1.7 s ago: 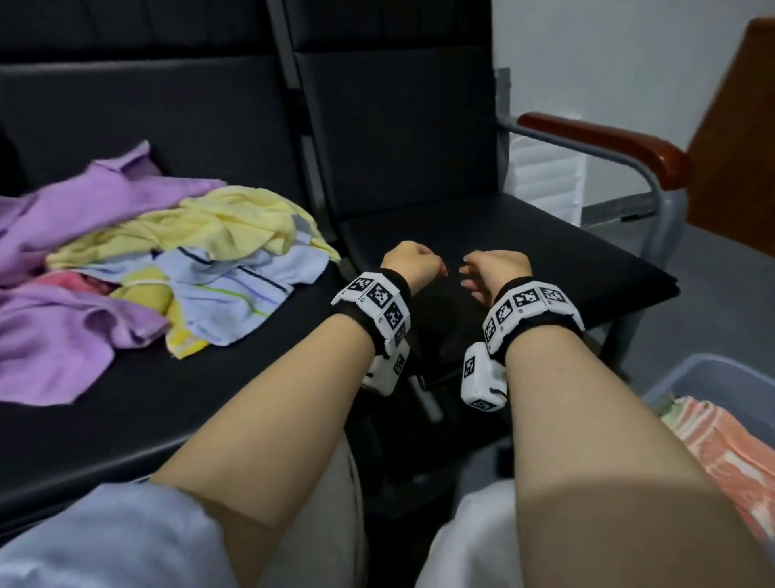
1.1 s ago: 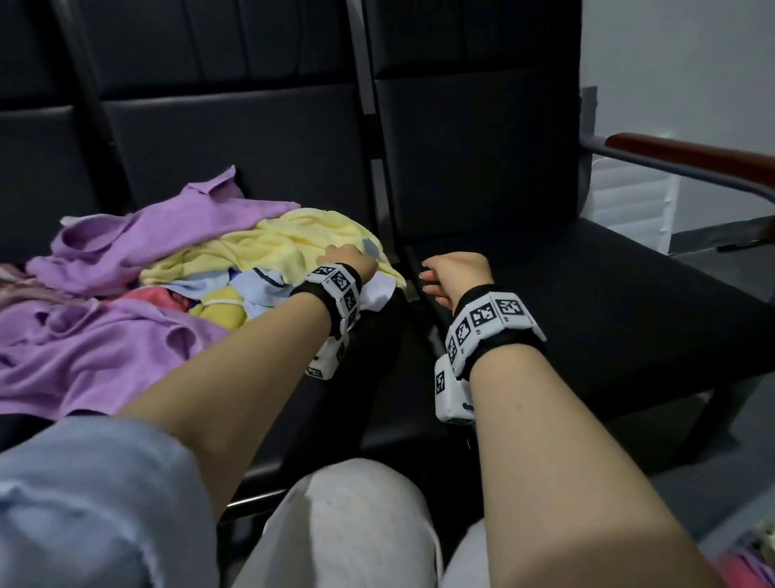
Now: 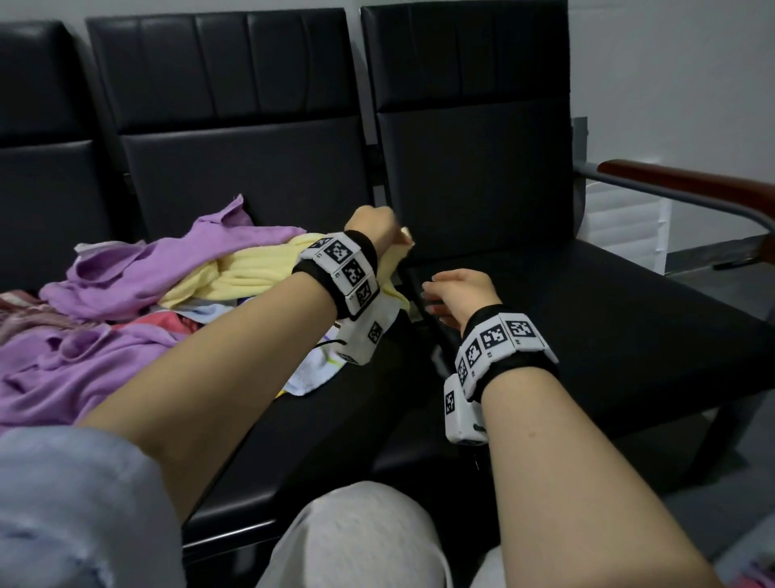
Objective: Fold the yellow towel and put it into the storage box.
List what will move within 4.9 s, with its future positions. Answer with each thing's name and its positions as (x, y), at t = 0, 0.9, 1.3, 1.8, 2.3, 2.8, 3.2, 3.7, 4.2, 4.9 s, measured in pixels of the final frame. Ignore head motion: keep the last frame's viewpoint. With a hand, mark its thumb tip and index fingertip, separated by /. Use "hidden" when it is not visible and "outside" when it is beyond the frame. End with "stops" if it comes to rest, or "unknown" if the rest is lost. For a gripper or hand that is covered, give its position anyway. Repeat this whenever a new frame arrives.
yellow towel: (260, 269) (405, 279) (401, 291) (429, 271) (454, 279) (461, 319) (452, 322) (431, 277) (414, 187) (449, 187)
left hand: (404, 235)/(398, 234) (382, 301)/(370, 277) (381, 273)/(367, 270) (418, 197)/(429, 208) (435, 207)/(441, 236) (431, 243)/(417, 260) (387, 217)/(386, 234) (365, 172)/(351, 185) (367, 70)/(360, 46) (375, 42)/(378, 64)
right hand: (424, 284)/(429, 277) (487, 249)/(484, 257) (479, 249)/(512, 252) (485, 259)/(491, 283) (509, 267)/(502, 271) (590, 298)/(581, 307) (618, 309)/(617, 323) (579, 226)/(590, 235) (629, 150)/(636, 128) (709, 58)/(715, 43)

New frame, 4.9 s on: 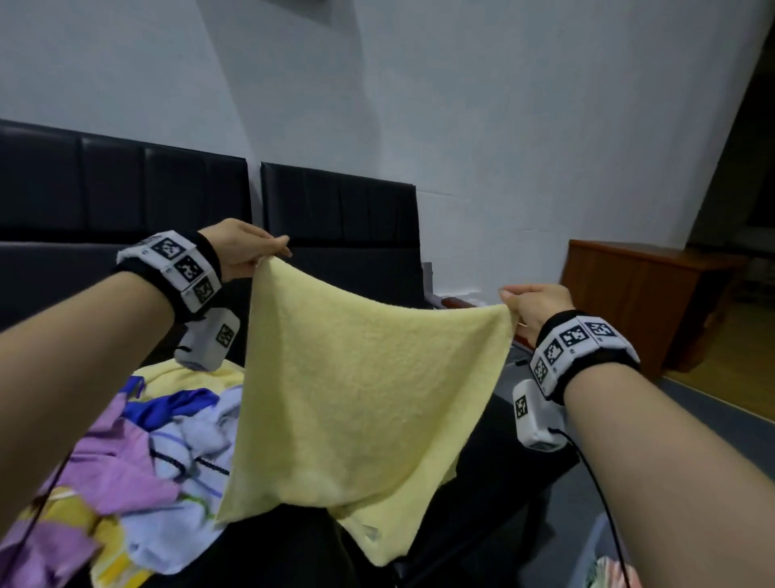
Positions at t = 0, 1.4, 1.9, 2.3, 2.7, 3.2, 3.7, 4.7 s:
yellow towel: (363, 400) (372, 376) (393, 359) (408, 388) (403, 405) (404, 418) (401, 445) (404, 448)
left hand: (293, 243)/(293, 255) (280, 222)/(277, 220) (289, 179)/(286, 178) (316, 202)/(312, 202) (335, 287)/(334, 289) (336, 334)/(335, 340) (324, 381)/(320, 388) (363, 443)/(360, 450)
right hand: (497, 294)/(498, 289) (516, 267)/(520, 270) (565, 234)/(567, 238) (564, 242)/(564, 247) (511, 316)/(512, 316) (493, 365)/(494, 365) (480, 414)/(480, 417) (481, 465)/(486, 472)

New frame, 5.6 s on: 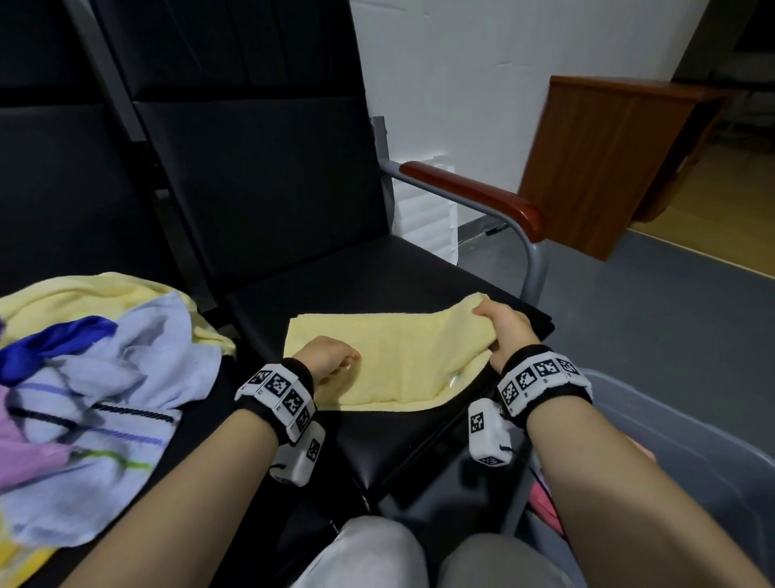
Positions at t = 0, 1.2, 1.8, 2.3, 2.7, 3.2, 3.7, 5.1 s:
yellow towel: (390, 360) (304, 362) (318, 364) (351, 372) (460, 380) (581, 403) (660, 429) (670, 451)
left hand: (354, 355)/(357, 360) (286, 338)/(293, 354) (301, 363)/(294, 366) (317, 362)/(310, 366) (402, 362)/(396, 359) (497, 368)/(492, 364) (575, 390)/(570, 386) (610, 429)/(626, 428)
right hand: (470, 311)/(469, 312) (287, 340)/(299, 322) (365, 349)/(378, 344) (383, 351)/(396, 355) (475, 363)/(474, 360) (571, 391)/(566, 384) (649, 426)/(639, 415) (665, 457)/(657, 461)

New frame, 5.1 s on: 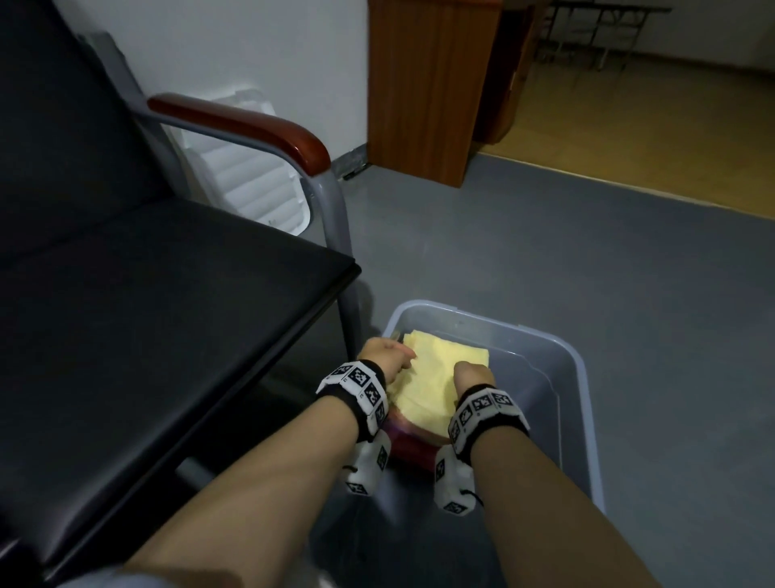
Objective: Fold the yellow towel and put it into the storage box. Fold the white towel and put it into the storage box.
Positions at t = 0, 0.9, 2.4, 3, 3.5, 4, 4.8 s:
yellow towel: (434, 378) (407, 390) stops
left hand: (408, 364)/(417, 360) (121, 342)/(118, 340) outside outside outside outside unknown
right hand: (464, 374)/(457, 381) (139, 302)/(115, 311) outside outside outside (38, 305)/(44, 304) outside

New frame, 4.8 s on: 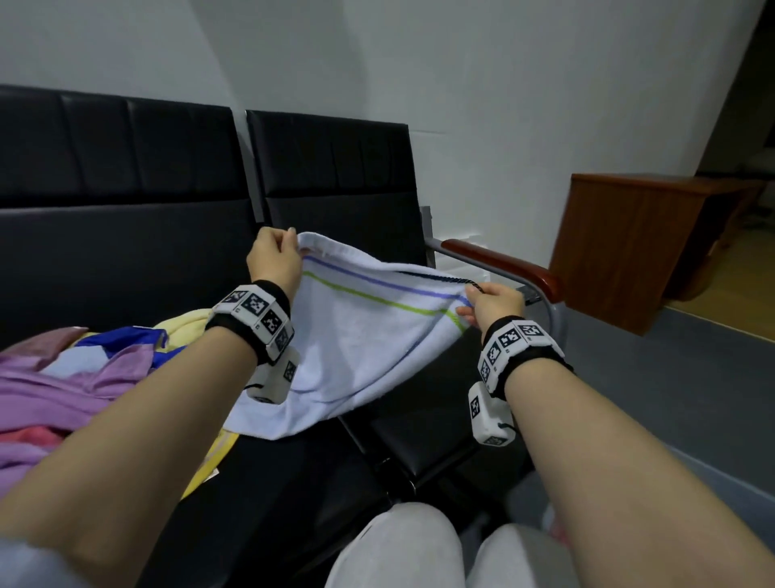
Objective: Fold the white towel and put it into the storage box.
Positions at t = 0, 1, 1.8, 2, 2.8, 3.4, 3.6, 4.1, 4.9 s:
white towel with stripes: (357, 333) (379, 241) (390, 316) (392, 332) (395, 382) (393, 372) (398, 344) (407, 312) (394, 324)
left hand: (288, 227)/(293, 242) outside/(253, 20) (346, 211)/(344, 219) (358, 247)/(361, 252) (342, 368)/(327, 352) (386, 298)/(377, 304) (397, 258)/(392, 265) (404, 210)/(402, 219) (371, 217)/(368, 229)
right hand: (470, 286)/(467, 288) (538, 94)/(529, 101) (487, 237)/(486, 235) (479, 265)/(479, 264) (467, 335)/(471, 330) (447, 362)/(455, 365) (446, 350)/(443, 374) (447, 325)/(419, 372) (437, 304)/(437, 307)

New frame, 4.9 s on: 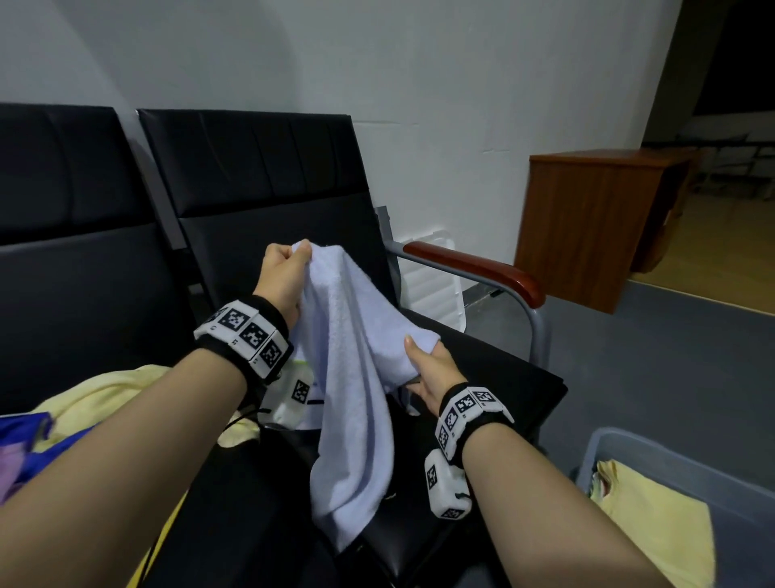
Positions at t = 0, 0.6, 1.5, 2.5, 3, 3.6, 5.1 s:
white towel with stripes: (351, 376) (334, 393) (332, 375) (334, 407) (349, 392) (339, 361) (356, 390)
left hand: (305, 241)/(304, 256) (266, 281)/(262, 277) (178, 212)/(195, 210) (217, 269)/(214, 263) (201, 221)/(187, 217) (127, 143)/(141, 155) (265, 329)/(264, 340)
right hand: (404, 338)/(405, 338) (400, 370)/(415, 349) (472, 247)/(469, 258) (474, 277)/(475, 273) (500, 250)/(506, 247) (527, 176)/(517, 192) (442, 330)/(440, 335)

